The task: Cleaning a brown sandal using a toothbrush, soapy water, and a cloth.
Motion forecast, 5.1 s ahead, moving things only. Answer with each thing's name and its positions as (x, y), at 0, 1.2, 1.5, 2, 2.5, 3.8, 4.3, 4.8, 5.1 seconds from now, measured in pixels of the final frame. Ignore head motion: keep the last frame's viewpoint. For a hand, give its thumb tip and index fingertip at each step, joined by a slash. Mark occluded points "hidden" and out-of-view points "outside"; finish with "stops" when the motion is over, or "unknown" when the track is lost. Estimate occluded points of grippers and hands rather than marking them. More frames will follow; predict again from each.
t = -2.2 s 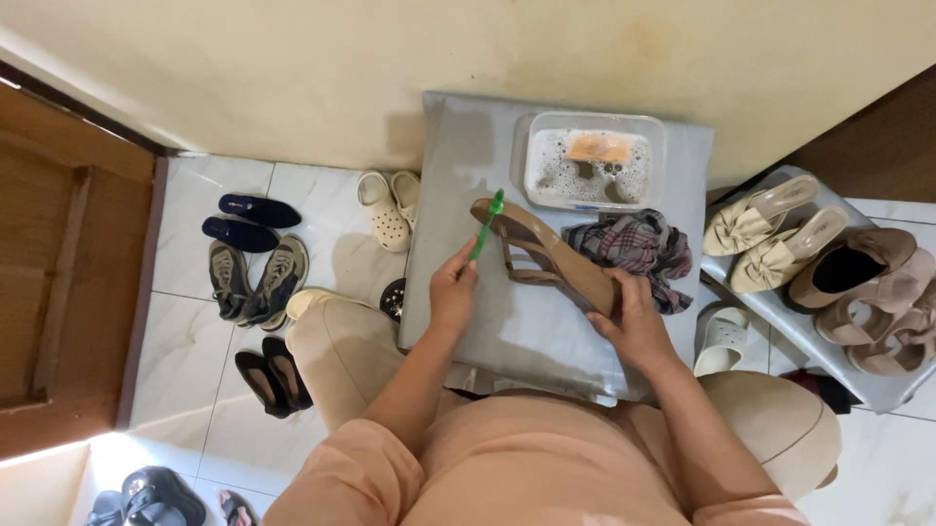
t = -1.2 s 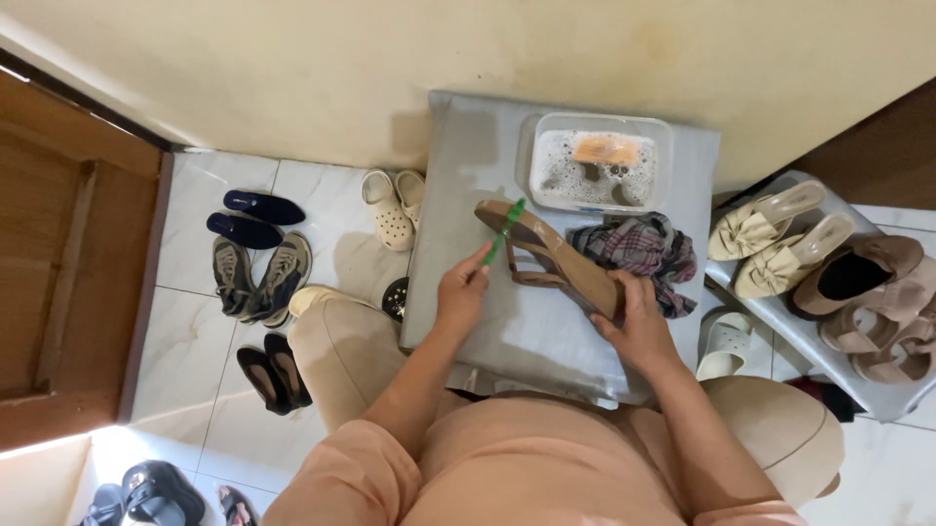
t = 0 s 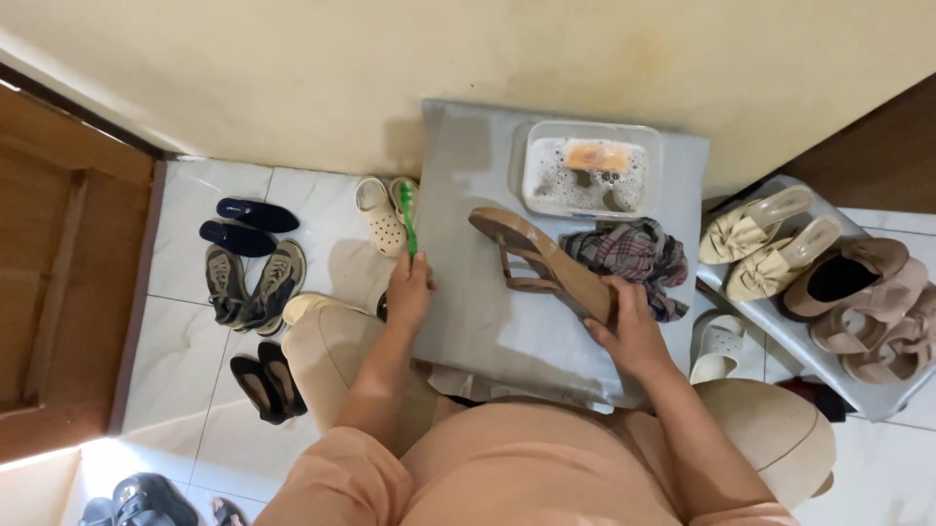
green toothbrush: (409, 226) (465, 225) (502, 246) (471, 226) (505, 238) (543, 268) (550, 279) (538, 259) (551, 270)
left hand: (420, 253)/(429, 270) (449, 251)/(451, 269) (488, 268)/(488, 289) (459, 251)/(463, 268) (488, 263)/(488, 278) (523, 283)/(521, 302) (534, 297)/(530, 316) (528, 282)/(529, 302) (535, 292)/(532, 312)

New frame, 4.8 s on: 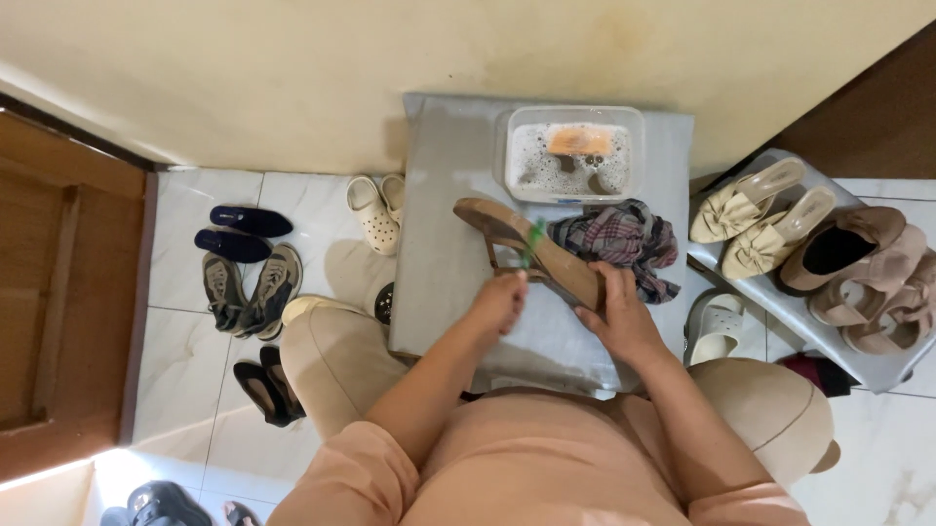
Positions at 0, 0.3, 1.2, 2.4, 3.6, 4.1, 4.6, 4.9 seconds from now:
green toothbrush: (528, 251) (542, 262) (513, 242) (512, 238) (461, 210) (501, 242) (522, 247) (517, 244)
left hand: (520, 275)/(522, 295) (528, 285)/(526, 304) (501, 267)/(506, 283) (498, 262)/(500, 280) (451, 235)/(455, 249) (488, 270)/(491, 283) (512, 272)/(501, 290) (510, 269)/(508, 292)

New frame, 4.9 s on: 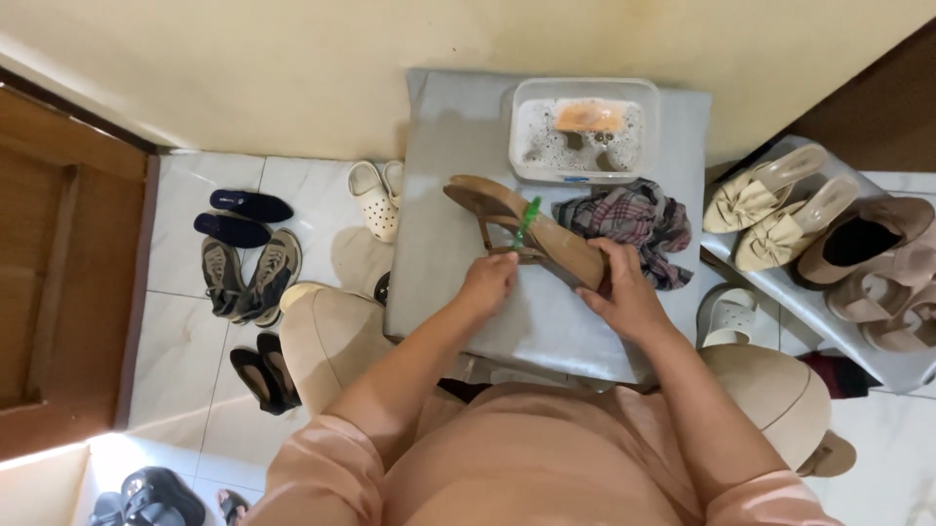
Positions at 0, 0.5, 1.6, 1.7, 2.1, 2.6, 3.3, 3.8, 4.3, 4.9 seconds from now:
green toothbrush: (522, 229) (537, 245) (486, 275) (486, 259) (539, 130) (546, 142) (549, 140) (511, 160) (467, 162) (459, 199)
left hand: (514, 256)/(511, 279) (523, 275)/(521, 290) (463, 303)/(481, 314) (463, 291)/(480, 300) (512, 155)/(507, 123) (522, 121)/(524, 135) (527, 116)/(520, 130) (465, 186)/(493, 159) (445, 191)/(456, 168) (434, 233)/(450, 205)
right hand: (581, 292)/(592, 244) (578, 292)/(592, 241) (595, 270)/(600, 252) (585, 272)/(586, 254) (588, 280)/(596, 257) (600, 281)/(602, 261) (601, 282)/(603, 262) (602, 288)/(602, 268) (591, 291)/(579, 252) (541, 317)/(539, 266)

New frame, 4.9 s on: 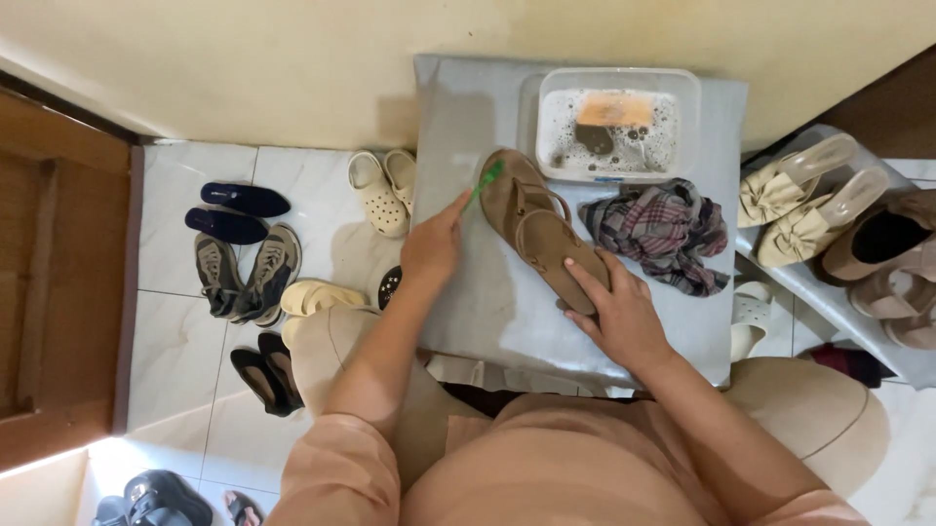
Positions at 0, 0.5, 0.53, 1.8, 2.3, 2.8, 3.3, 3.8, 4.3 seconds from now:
green toothbrush: (478, 187) (478, 213) (477, 219) (510, 238) (481, 212) (509, 244) (496, 242) (487, 233) (508, 239)
left hand: (451, 226)/(467, 194) (444, 234)/(468, 214) (442, 234)/(466, 216) (495, 252)/(487, 270) (461, 223)/(459, 249) (488, 259)/(485, 285) (469, 250)/(466, 273) (465, 239)/(459, 260) (481, 244)/(473, 263)

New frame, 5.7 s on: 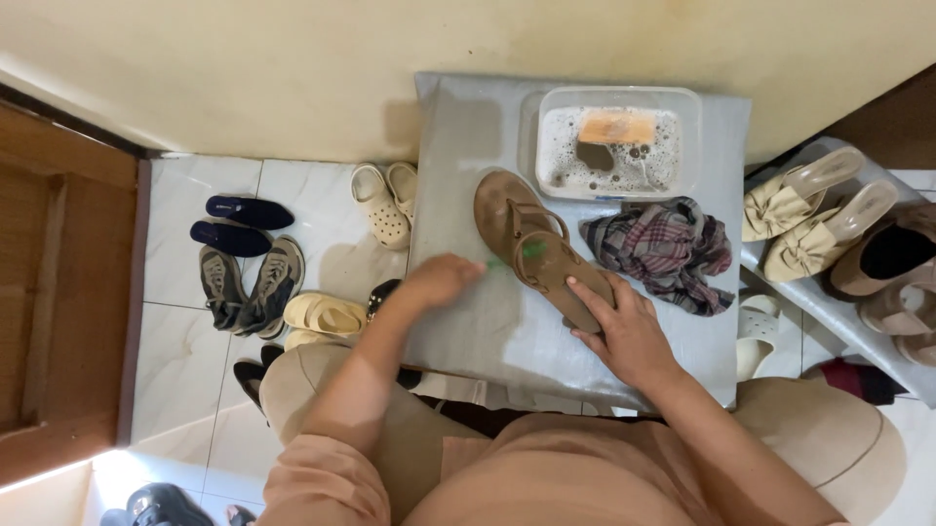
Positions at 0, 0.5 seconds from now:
green toothbrush: (505, 260) (438, 197)
left hand: (478, 264)/(470, 279) (412, 218)/(410, 238)

